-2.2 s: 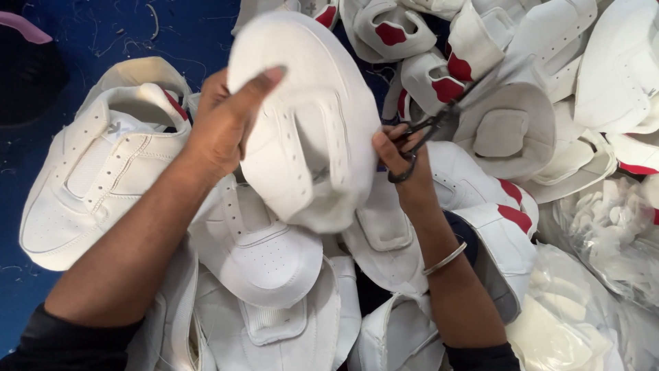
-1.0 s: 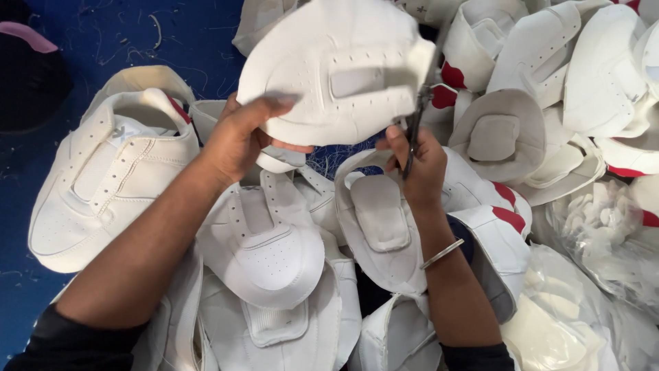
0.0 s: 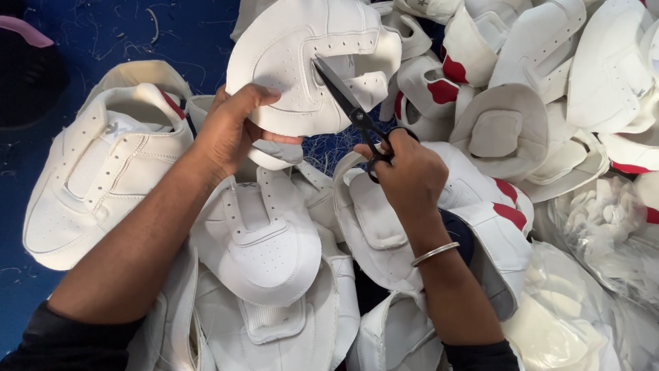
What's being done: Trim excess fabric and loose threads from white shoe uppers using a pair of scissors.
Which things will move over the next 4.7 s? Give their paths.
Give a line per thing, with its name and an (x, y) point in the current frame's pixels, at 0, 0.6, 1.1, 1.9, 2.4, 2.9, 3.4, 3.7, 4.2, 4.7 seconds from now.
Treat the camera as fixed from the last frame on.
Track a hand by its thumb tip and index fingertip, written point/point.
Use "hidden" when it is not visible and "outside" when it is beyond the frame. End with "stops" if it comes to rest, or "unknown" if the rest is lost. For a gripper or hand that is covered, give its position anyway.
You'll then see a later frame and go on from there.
black-handled scissors: (360, 118) (358, 120) (382, 128) (458, 119) (458, 120) (501, 116) (435, 100) (440, 106) (438, 120) (346, 123)
white shoe upper with red heel patch: (311, 68) (316, 72) (316, 72) (379, 101) (376, 143) hidden hidden hidden hidden hidden
white shoe upper with red heel patch: (201, 113) (201, 113) (201, 113) (201, 113) (201, 113) (267, 125) (288, 54) (303, 78) (307, 104) (255, 53)
left hand: (275, 95)/(285, 87) (273, 92)/(289, 89) (272, 92)/(290, 89) (316, 160)/(346, 115) (283, 182)/(272, 142) (282, 174)/(289, 156) (200, 42)/(210, 16) (222, 63)/(238, 33) (264, 117)/(285, 89) (231, 96)/(238, 46)
right hand: (357, 148)/(392, 156) (356, 151)/(386, 158) (367, 142)/(378, 150) (410, 139)/(401, 121) (449, 140)/(436, 129) (484, 118)/(461, 116) (388, 140)/(381, 137) (381, 143)/(388, 139) (399, 128)/(407, 123) (349, 170)/(370, 164)

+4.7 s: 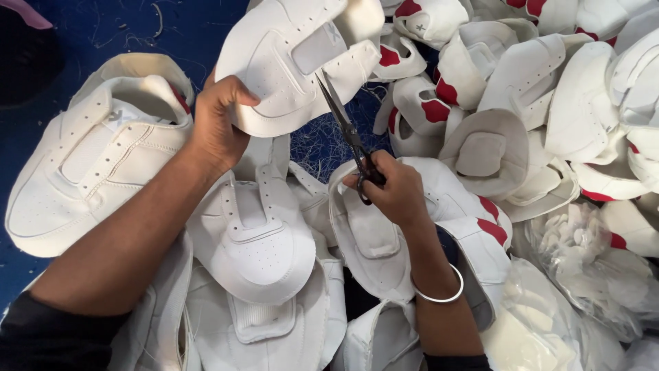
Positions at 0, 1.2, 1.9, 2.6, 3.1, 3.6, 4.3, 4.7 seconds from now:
black-handled scissors: (350, 135) (363, 136) (350, 136) (381, 125) (374, 126) (377, 124) (431, 118) (439, 132)
white shoe upper with red heel patch: (297, 62) (294, 60) (304, 66) (289, 69) (293, 75) (302, 86) (380, 109) (387, 103)
left hand: (250, 99)/(256, 52) (256, 106)/(259, 48) (251, 107)/(258, 43) (230, 78)/(251, 54) (232, 77)/(253, 64) (239, 81)/(259, 69) (322, 171)/(343, 158) (338, 182)/(314, 184)
right hand: (350, 179)/(370, 175) (344, 179)/(373, 170) (356, 173)/(368, 175) (362, 162)/(394, 167) (360, 163)/(388, 167) (361, 161)/(388, 169) (423, 176)/(374, 166) (382, 161)/(385, 146)

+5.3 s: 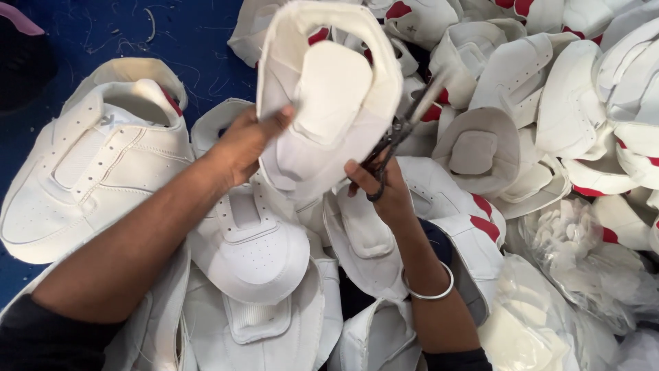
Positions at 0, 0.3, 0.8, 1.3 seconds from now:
black-handled scissors: (399, 130) (333, 139) stops
white shoe upper with red heel patch: (327, 98) (264, 67) (266, 68) (277, 71)
left hand: (293, 111)/(285, 111) (255, 82)/(243, 72) (253, 83)/(241, 72) (268, 91)/(252, 74)
right hand: (354, 167)/(356, 162) (343, 174)/(359, 169) (342, 168)/(366, 171) (343, 169)/(365, 175)

